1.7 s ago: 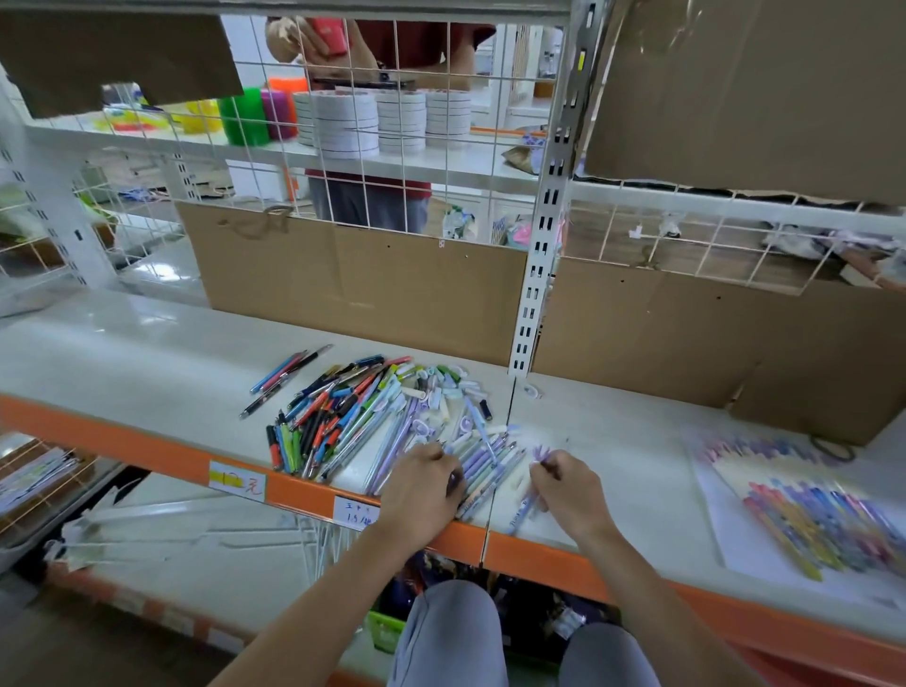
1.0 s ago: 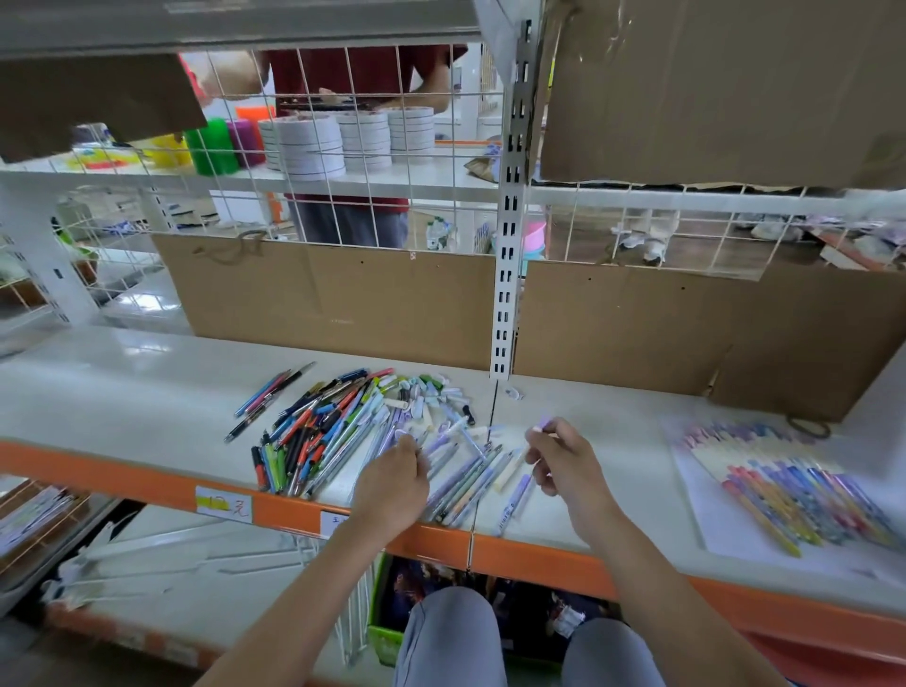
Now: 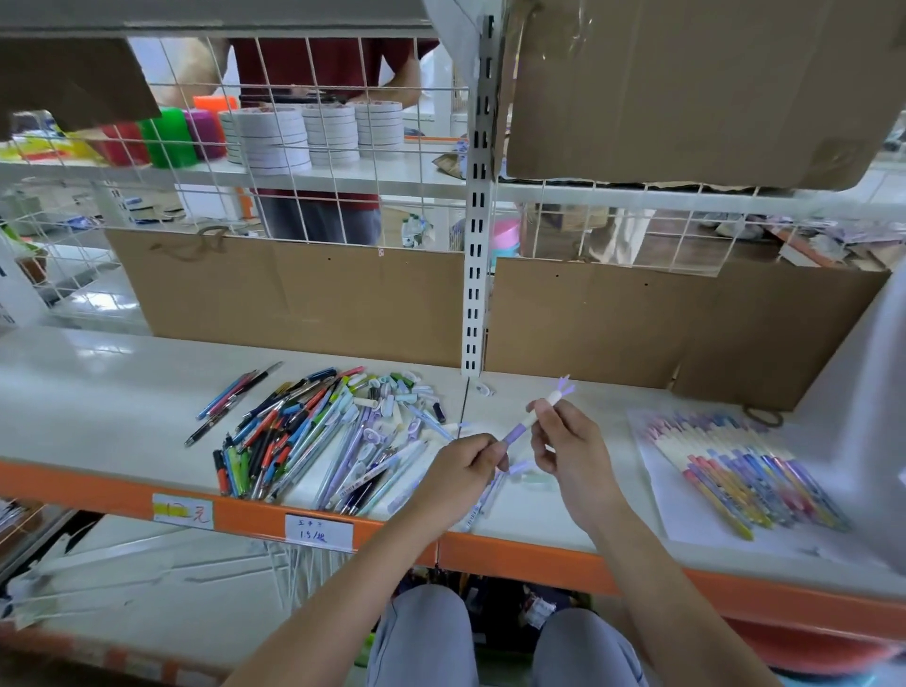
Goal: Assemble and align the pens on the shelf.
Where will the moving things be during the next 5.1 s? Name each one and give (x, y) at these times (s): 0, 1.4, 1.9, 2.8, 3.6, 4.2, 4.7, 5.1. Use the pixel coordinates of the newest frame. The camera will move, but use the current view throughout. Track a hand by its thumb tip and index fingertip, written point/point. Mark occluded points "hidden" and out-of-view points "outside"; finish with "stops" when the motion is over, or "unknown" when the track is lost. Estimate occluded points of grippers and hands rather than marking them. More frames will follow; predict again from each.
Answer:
light blue pen body: hidden hidden hidden (368, 458) (373, 456) (424, 458) (441, 457) (462, 451)
white pen cap with blue tip: hidden hidden hidden hidden (458, 421) (504, 432) (500, 433) (510, 419)
left hand: (498, 441)/(503, 471) (548, 491)/(547, 479) (402, 487)/(400, 474) (369, 463)/(356, 460) (368, 460)/(358, 467) (408, 466)/(402, 467) (434, 465)/(440, 474) (450, 454)/(460, 477)
right hand: (538, 404)/(523, 417) (614, 469)/(607, 465) (491, 474)/(483, 462) (467, 472)/(457, 468) (471, 425)/(474, 423) (497, 432)/(493, 437) (483, 442)/(479, 442) (482, 432)/(472, 443)

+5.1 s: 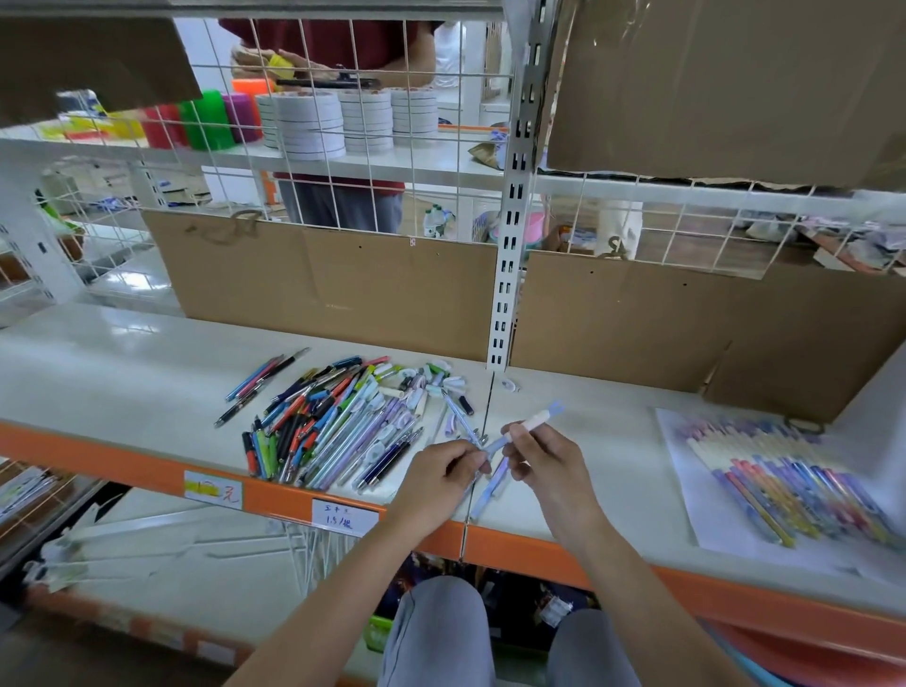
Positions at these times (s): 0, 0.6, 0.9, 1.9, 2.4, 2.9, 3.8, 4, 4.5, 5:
light blue pen body: (493, 446) (587, 474) (696, 492) (743, 508) stops
white pen cap with blue tip: (542, 416) (613, 431) (667, 449) (698, 452) stops
light blue pen body: hidden hidden hidden hidden hidden hidden (456, 444) (472, 452) (491, 467) (533, 463)
white pen cap with blue tip: hidden hidden hidden hidden (502, 447) (503, 436) (555, 438) (564, 425) (547, 436) (570, 440)
left hand: (478, 449)/(488, 473) (579, 481)/(558, 496) (572, 494)/(564, 480) (540, 507)/(537, 501) (439, 467)/(430, 467) (451, 466)/(444, 465) (440, 459)/(433, 469) (461, 459)/(454, 474) (475, 467)/(480, 486) (526, 464)/(518, 483)
right hand: (512, 428)/(501, 439) (591, 444)/(589, 468) (669, 466)/(678, 471) (553, 460)/(553, 459) (501, 453)/(513, 458) (506, 445)/(523, 455) (538, 441)/(532, 445) (546, 424)/(537, 429) (527, 441)/(520, 449) (547, 447)/(537, 478)

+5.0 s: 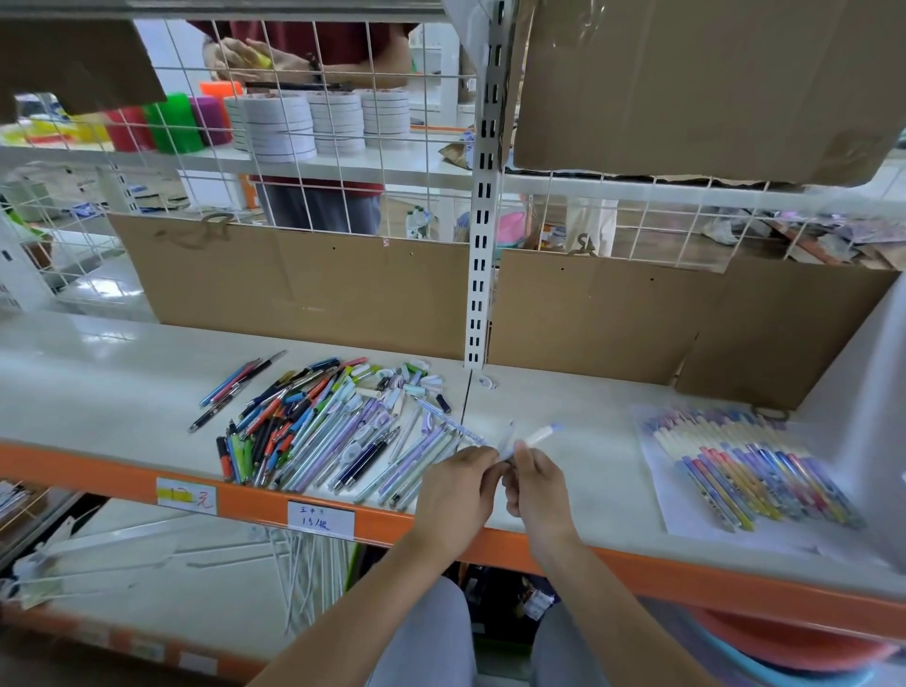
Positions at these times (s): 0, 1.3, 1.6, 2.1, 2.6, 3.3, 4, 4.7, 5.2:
light blue pen body: (504, 456) (690, 473) (701, 485) (701, 485) hidden hidden hidden hidden hidden
white pen cap with blue tip: (541, 433) (659, 432) (660, 437) (660, 437) hidden hidden hidden hidden hidden
pink and yellow pen body: hidden hidden hidden hidden hidden hidden hidden (393, 458) (428, 462)
left hand: (498, 458)/(491, 477) (555, 481)/(553, 470) (510, 477)/(511, 471) (410, 467)/(399, 460) (359, 449)/(361, 445) (319, 437)/(317, 435) (322, 435)/(313, 435) (387, 458)/(383, 458) (407, 461)/(401, 459)
right hand: (519, 441)/(509, 471) (664, 461)/(660, 452) (568, 464)/(561, 460) (460, 476)/(456, 468) (430, 470)/(424, 467) (437, 468)/(426, 472) (439, 467)/(427, 471) (447, 456)/(437, 430) (462, 452)/(456, 454)

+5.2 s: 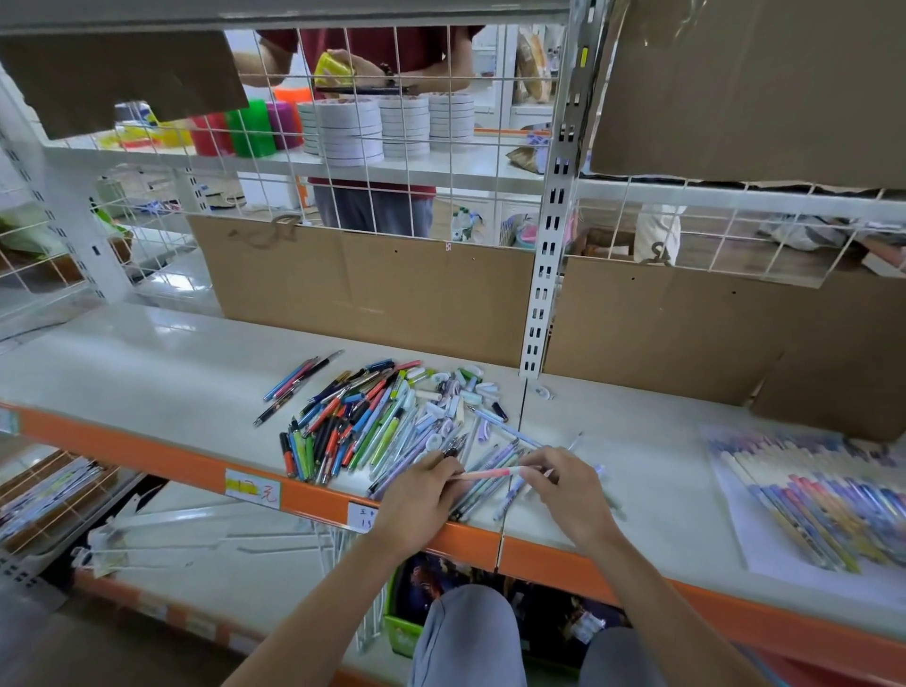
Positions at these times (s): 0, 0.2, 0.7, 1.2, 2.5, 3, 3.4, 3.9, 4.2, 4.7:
pink and yellow pen body: (488, 473) (495, 463) (487, 463) (467, 483) (448, 471) stops
white pen cap with purple tip: hidden hidden hidden hidden hidden hidden (483, 385) (565, 473) (565, 480) (581, 469)
left hand: (466, 470)/(458, 468) (444, 462)/(444, 458) (361, 464)/(368, 458) (404, 465)/(405, 466) (451, 455)/(442, 457) (448, 456)/(442, 462) (449, 463)/(440, 468) (454, 457)/(446, 463) (518, 483)/(498, 477) (493, 470)/(486, 464)
right hand: (522, 465)/(516, 467) (537, 455)/(532, 457) (525, 465)/(517, 466) (517, 467)/(507, 462) (514, 459)/(507, 460) (469, 400)/(482, 415) (481, 398)/(493, 404) (548, 487)/(550, 484) (552, 487)/(557, 488) (563, 476)/(564, 492)

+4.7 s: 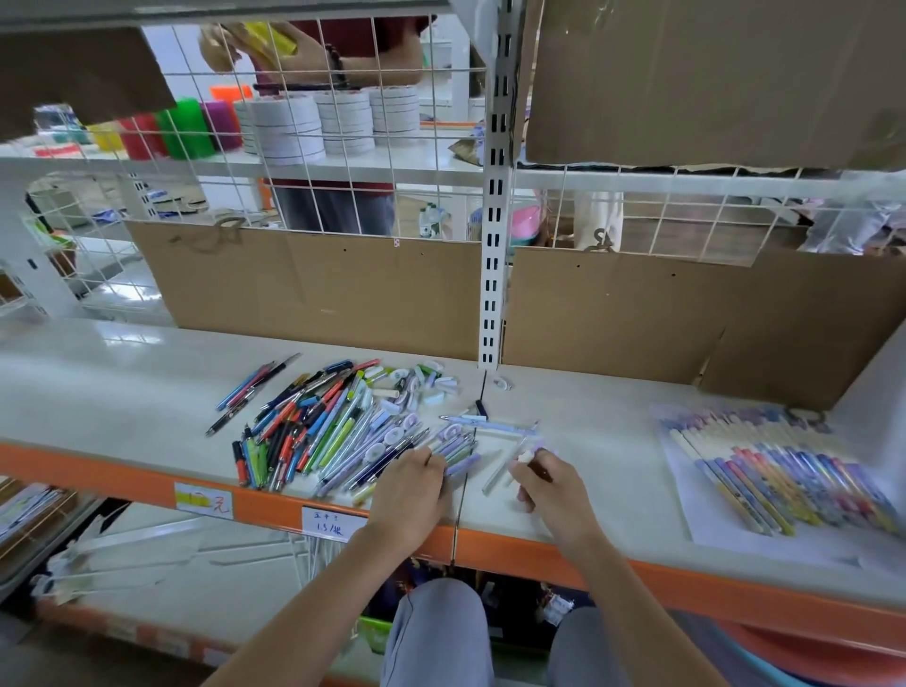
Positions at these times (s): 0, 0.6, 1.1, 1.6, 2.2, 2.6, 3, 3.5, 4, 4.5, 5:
pink and yellow pen body: (371, 490) (371, 490) (371, 490) (371, 490) (371, 490) (371, 490) (371, 490) (371, 490) (371, 490) (396, 468) (418, 448)
white pen cap with pink tip: hidden hidden hidden hidden hidden hidden hidden hidden (409, 406) (482, 460) (520, 439)
purple pen body: (462, 465) (466, 461) (488, 439) (529, 461) (700, 490) (722, 479) (722, 489) stops
white pen cap with purple tip: (527, 456) (553, 427) (533, 406) (567, 416) (675, 450) (684, 434) (678, 439) stops
left hand: (447, 463)/(442, 458) (439, 468)/(440, 465) (478, 446)/(481, 472) (516, 458)/(497, 483) (526, 476)/(511, 466) (513, 473)/(509, 471) (406, 447)/(405, 441) (381, 444)/(372, 447) (376, 445)/(367, 446) (398, 449)/(390, 460) (422, 461)/(404, 457)
right hand: (515, 464)/(516, 480) (528, 430)/(520, 436) (505, 414)/(502, 428) (530, 442)/(528, 460) (674, 463)/(684, 463) (709, 466)/(699, 456) (538, 444)/(530, 442) (398, 384)/(400, 384) (429, 401)/(428, 403) (489, 476)/(488, 474) (510, 452)/(507, 469)

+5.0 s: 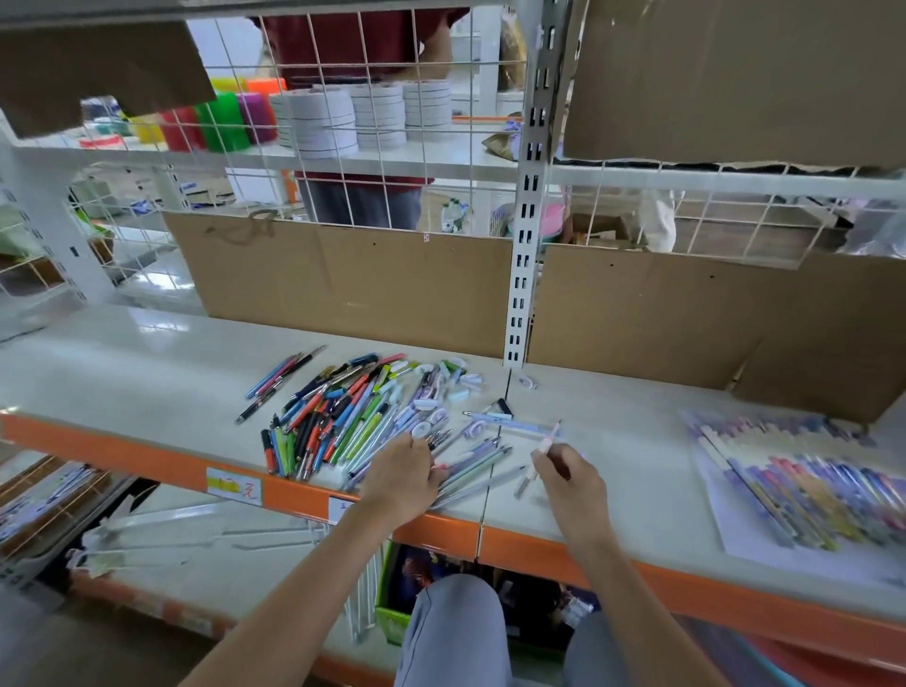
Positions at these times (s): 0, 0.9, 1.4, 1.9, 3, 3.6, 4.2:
pink and yellow pen body: (446, 445) (497, 439) (521, 434) (658, 491) (746, 492) stops
white pen cap with pink tip: (548, 439) (549, 413) (558, 400) (629, 409) (706, 435) stops
rounded lavender pen cap: (575, 462) (575, 462) (575, 462) (575, 462) (575, 462) (534, 455) (563, 471)
left hand: (447, 458)/(429, 452) (488, 439)/(493, 452) (511, 437)/(511, 449) (567, 474)/(567, 471) (549, 484)/(552, 472) (467, 463)/(454, 455) (457, 444)/(450, 440)
right hand: (537, 452)/(533, 469) (525, 422)/(514, 429) (534, 408)/(544, 435) (629, 443)/(640, 458) (621, 455)/(610, 445) (527, 447)/(531, 455) (555, 465)/(559, 459)

